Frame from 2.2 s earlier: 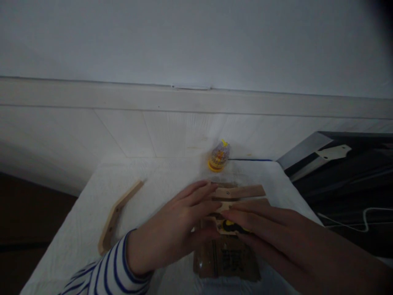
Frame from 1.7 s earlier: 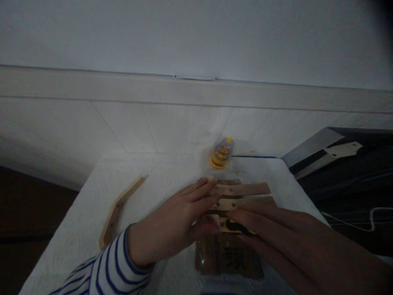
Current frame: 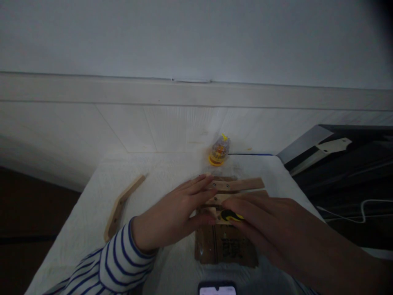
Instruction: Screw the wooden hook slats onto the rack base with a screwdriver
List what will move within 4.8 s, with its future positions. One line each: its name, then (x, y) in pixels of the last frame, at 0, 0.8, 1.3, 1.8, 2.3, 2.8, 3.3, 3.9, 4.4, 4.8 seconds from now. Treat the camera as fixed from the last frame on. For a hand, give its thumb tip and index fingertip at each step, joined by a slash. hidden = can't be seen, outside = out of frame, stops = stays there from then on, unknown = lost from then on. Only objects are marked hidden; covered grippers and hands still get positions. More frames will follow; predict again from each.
yellow and black screwdriver: (231, 216) (232, 218) (236, 218) (235, 215) (231, 216) (230, 216) (229, 216) (232, 217) (234, 212) (235, 210)
right hand: (240, 221)/(223, 218) (246, 224)/(216, 202) (246, 224)/(221, 213) (241, 222)/(225, 210) (234, 223)/(214, 212) (239, 225)/(212, 211) (236, 222)/(218, 222) (234, 224)/(222, 225) (238, 218)/(223, 211) (231, 216)/(227, 217)

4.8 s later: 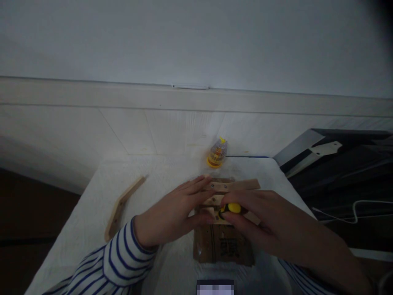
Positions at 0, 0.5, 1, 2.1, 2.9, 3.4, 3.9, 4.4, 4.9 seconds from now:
right hand: (228, 215)/(224, 216) (228, 218)/(218, 219) (234, 218)/(214, 215) (234, 218)/(221, 215) (234, 219)/(210, 207) (235, 213)/(216, 208) (233, 218)/(216, 210) (223, 220)/(221, 219) (227, 222)/(214, 219)

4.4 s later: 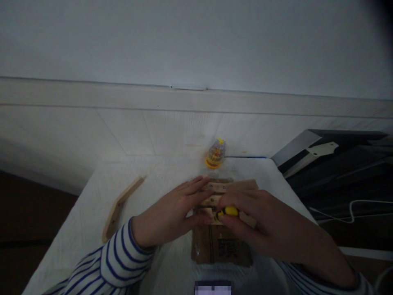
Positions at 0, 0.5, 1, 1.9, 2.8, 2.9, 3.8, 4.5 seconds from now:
yellow and black screwdriver: (228, 212) (225, 213) (224, 212) (229, 214) (226, 216) (227, 213) (230, 210) (221, 217)
left hand: (211, 221)/(220, 192) (213, 222)/(224, 197) (212, 222)/(221, 192) (211, 221)/(220, 192) (212, 222)/(223, 191) (212, 222)/(223, 193) (211, 221)/(220, 192) (211, 221)/(220, 202)
right hand: (221, 220)/(219, 219) (225, 222)/(211, 219) (230, 215)/(210, 209) (221, 222)/(220, 217) (228, 226)/(205, 212) (227, 223)/(209, 212) (223, 217)/(215, 211) (224, 215)/(217, 222)

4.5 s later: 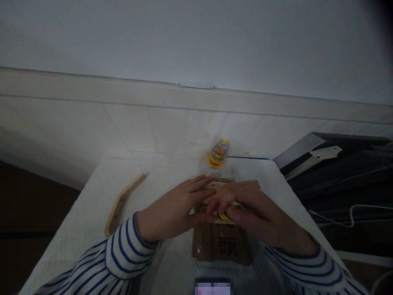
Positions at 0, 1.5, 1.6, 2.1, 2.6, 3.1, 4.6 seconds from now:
yellow and black screwdriver: (225, 215) (235, 212) (233, 212) (233, 211) (232, 207) (232, 203) (231, 207)
left hand: (213, 220)/(222, 201) (215, 222)/(225, 210) (215, 222)/(225, 212) (211, 219)/(220, 208) (213, 218)/(226, 198) (214, 219)/(225, 203) (231, 219)/(233, 215)
right hand: (228, 213)/(221, 220) (229, 212)/(226, 216) (229, 212)/(226, 217) (222, 206)/(229, 221) unknown

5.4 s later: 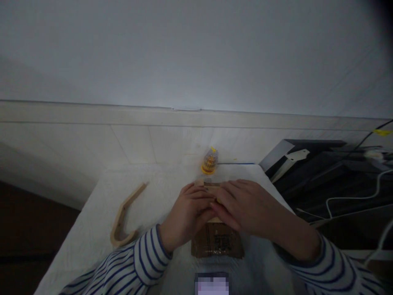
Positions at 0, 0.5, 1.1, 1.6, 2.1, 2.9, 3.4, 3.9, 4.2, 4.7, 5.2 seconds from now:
left hand: (221, 213)/(220, 216) (219, 215)/(220, 216) (219, 213)/(220, 219) (218, 216)/(215, 218) (217, 214)/(212, 220) (219, 215)/(221, 217) (216, 214)/(216, 215) (215, 212)/(213, 218) (215, 214)/(216, 217) (216, 213)/(218, 214) (215, 216)/(212, 219)
right hand: (214, 206)/(214, 201) (205, 210)/(208, 201) (213, 201)/(208, 193) (211, 201)/(207, 189) (211, 209)/(208, 203) (213, 202)/(209, 195) (213, 196)/(215, 193) (208, 210)/(203, 198) (207, 207)/(200, 196) (209, 205)/(203, 192) (210, 202)/(204, 193)

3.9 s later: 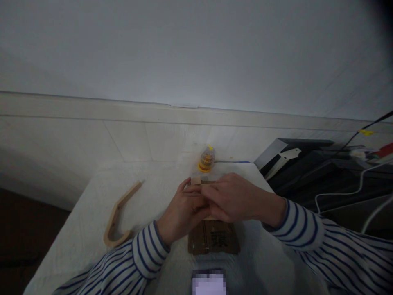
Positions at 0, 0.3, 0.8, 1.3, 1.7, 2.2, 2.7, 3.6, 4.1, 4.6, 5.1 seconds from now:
right hand: (205, 208)/(200, 196) (204, 205)/(197, 194) (206, 203)/(200, 190) (207, 200)/(201, 191) unknown

